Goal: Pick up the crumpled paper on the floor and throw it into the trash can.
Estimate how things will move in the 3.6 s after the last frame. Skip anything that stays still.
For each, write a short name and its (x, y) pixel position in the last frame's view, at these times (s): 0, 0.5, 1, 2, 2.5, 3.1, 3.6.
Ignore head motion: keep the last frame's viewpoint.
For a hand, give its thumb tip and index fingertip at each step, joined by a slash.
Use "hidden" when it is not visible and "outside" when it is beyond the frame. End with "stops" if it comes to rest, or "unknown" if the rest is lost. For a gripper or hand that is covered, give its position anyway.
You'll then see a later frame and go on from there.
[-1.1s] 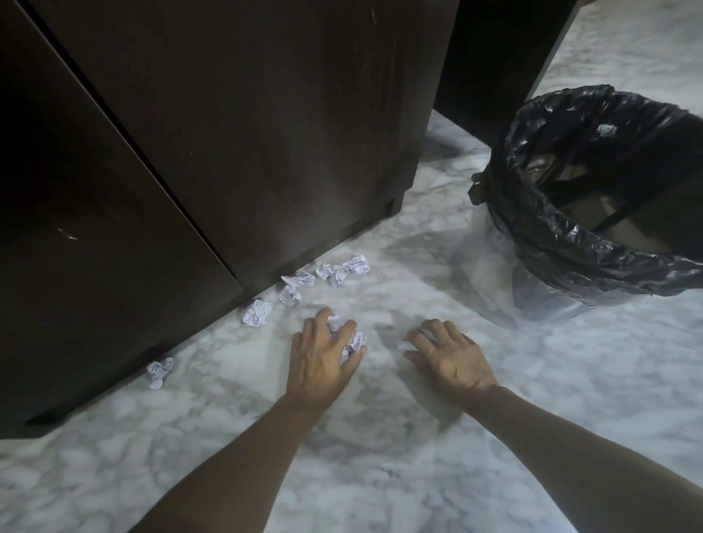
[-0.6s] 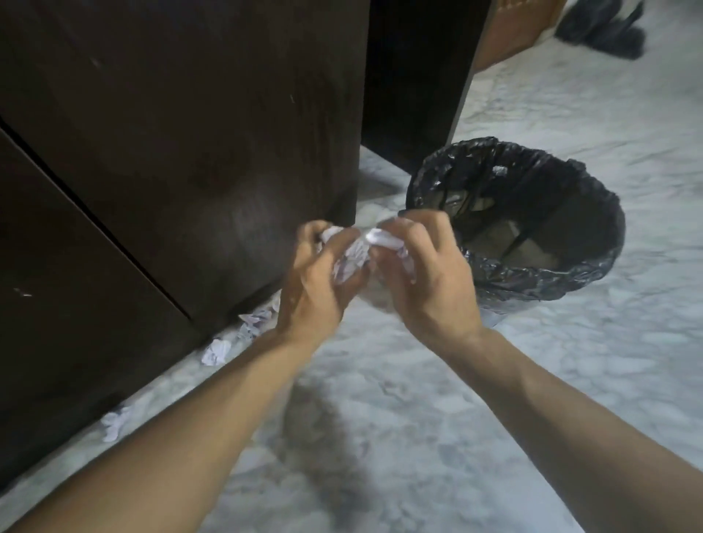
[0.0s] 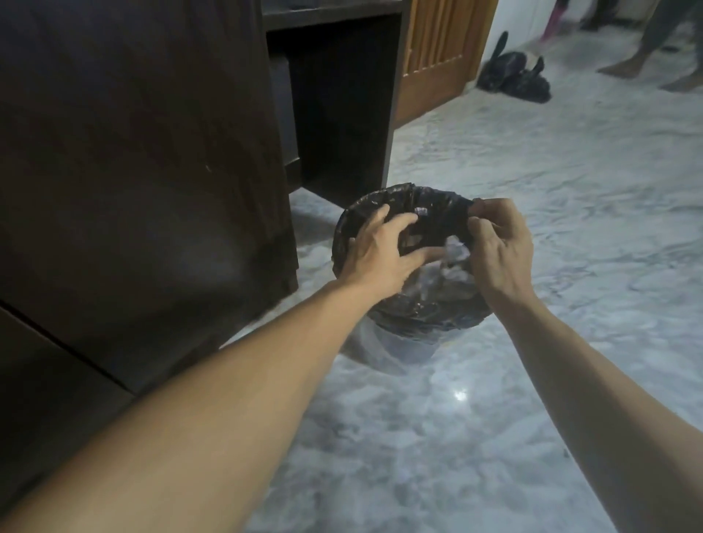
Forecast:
bunch of crumpled paper scraps: (179, 378) (179, 378) (179, 378) (206, 343) (219, 326) (471, 247) hidden
crumpled white paper ball: (155, 416) (155, 416) (155, 416) (190, 391) (209, 377) (426, 287) hidden
left hand: (439, 245)/(414, 210) (303, 291)/(281, 272) (177, 456)/(111, 463) (176, 431)/(177, 400) (203, 391)/(212, 369) (397, 262)/(409, 231) (385, 319)/(388, 269)
right hand: (473, 221)/(466, 214) (370, 234)/(367, 230) (225, 374)/(238, 346) (208, 391)/(209, 377) (240, 343)/(232, 328) (462, 253)/(440, 248) (437, 308)/(446, 300)

